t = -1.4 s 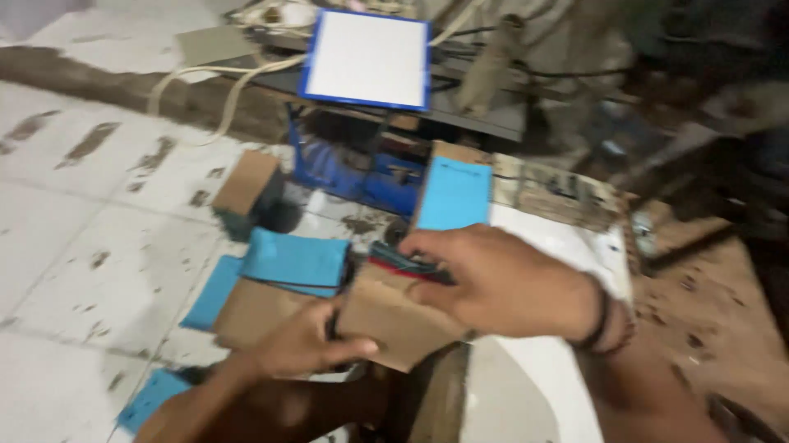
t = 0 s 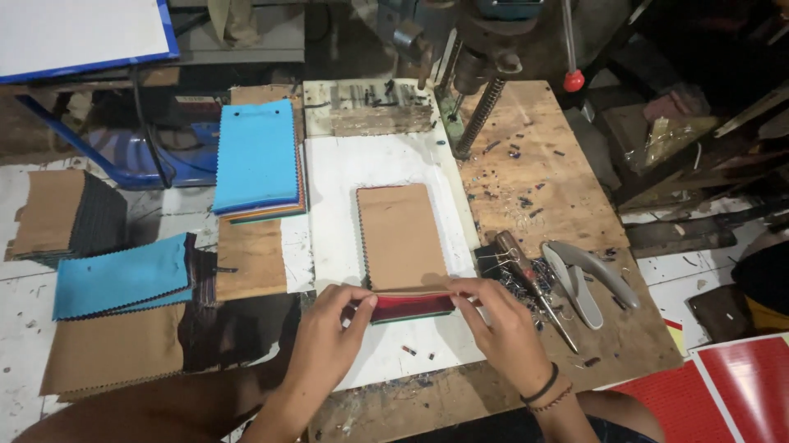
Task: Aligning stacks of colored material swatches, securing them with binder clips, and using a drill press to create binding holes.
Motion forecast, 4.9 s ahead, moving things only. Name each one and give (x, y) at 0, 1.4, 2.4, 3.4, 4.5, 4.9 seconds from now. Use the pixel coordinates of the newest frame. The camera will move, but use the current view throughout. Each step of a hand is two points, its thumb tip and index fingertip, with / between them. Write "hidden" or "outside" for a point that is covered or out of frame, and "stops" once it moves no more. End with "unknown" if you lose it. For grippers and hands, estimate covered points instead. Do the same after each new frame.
left hand: (371, 300)/(372, 299) (391, 306)/(389, 290) (391, 304)/(394, 296) (389, 303)/(392, 294) (380, 325)/(385, 309) (378, 321)/(380, 312)

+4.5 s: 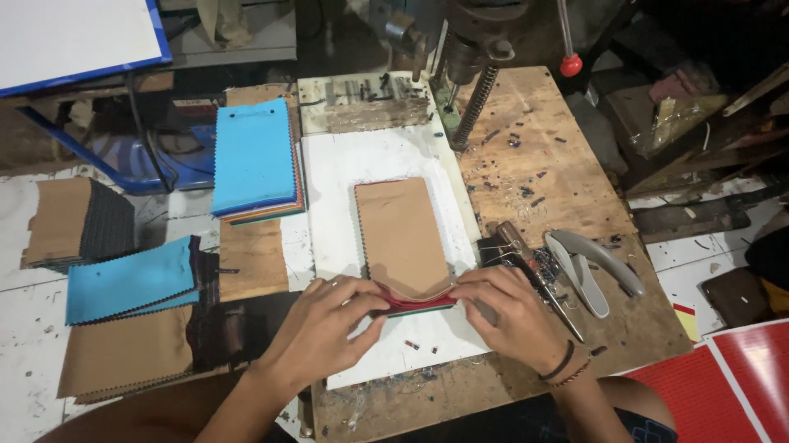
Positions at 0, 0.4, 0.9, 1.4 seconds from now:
left hand: (380, 321)/(384, 305) (377, 318)/(379, 308) (380, 306)/(378, 304) (380, 305)/(384, 296)
right hand: (464, 305)/(453, 294) (458, 303)/(453, 291) (454, 296)/(450, 282) (454, 290)/(451, 276)

